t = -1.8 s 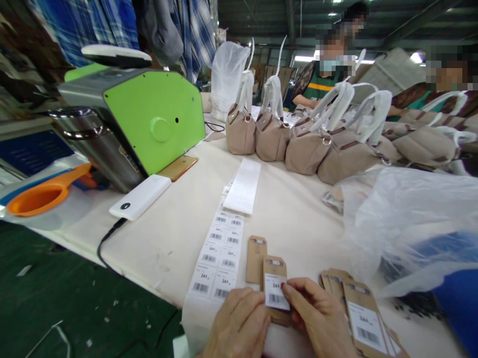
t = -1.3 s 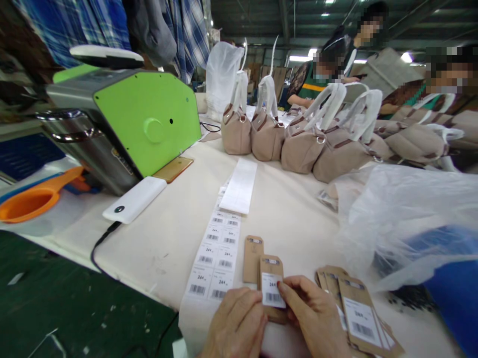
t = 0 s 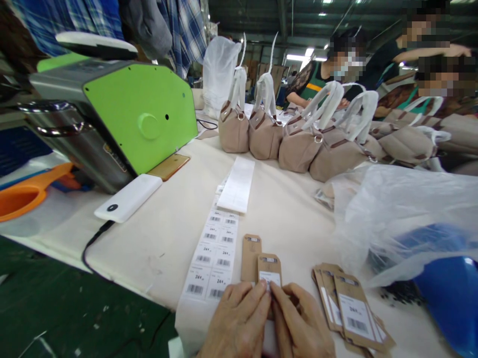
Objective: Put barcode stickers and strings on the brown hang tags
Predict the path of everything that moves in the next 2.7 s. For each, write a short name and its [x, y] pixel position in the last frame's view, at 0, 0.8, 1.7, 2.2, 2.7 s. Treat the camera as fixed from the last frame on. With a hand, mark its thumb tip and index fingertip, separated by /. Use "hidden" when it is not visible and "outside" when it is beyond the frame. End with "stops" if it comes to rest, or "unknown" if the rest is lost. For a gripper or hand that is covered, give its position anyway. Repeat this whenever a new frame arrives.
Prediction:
brown hang tag: [270, 282] [269, 287] [277, 289] [311, 321] [334, 306]
white barcode sticker: [270, 283] [269, 290] [278, 293] [311, 334] [334, 310]
right hand: [280, 308]/[273, 284] [282, 261]/[273, 251] [288, 265]/[279, 259] [325, 299]/[313, 288] [458, 334]/[419, 302]

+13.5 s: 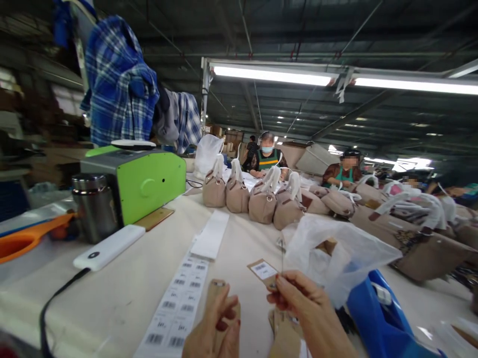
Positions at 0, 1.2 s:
brown hang tag: [264, 273] [247, 244]
white barcode sticker: [263, 270] [247, 242]
left hand: [230, 315]/[227, 284] [221, 326]/[230, 310]
right hand: [275, 279]/[268, 287] [251, 273]/[247, 273]

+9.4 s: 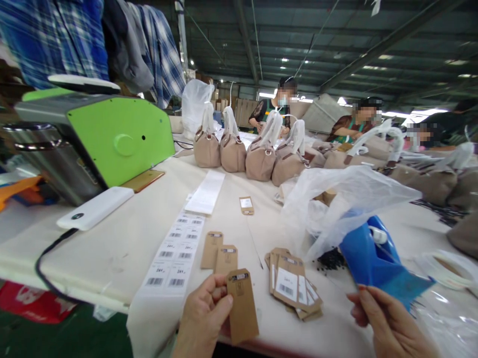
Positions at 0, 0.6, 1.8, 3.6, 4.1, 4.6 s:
brown hang tag: [243, 305] [247, 308] [232, 312] [225, 270] stops
strip of barcode stickers: [176, 253] [176, 253] [176, 253] [176, 253] [166, 257] [156, 261]
thin black tag string: [356, 284] [341, 289] hidden hidden hidden hidden
right hand: [361, 294]/[356, 292] [345, 301]/[341, 297] unknown

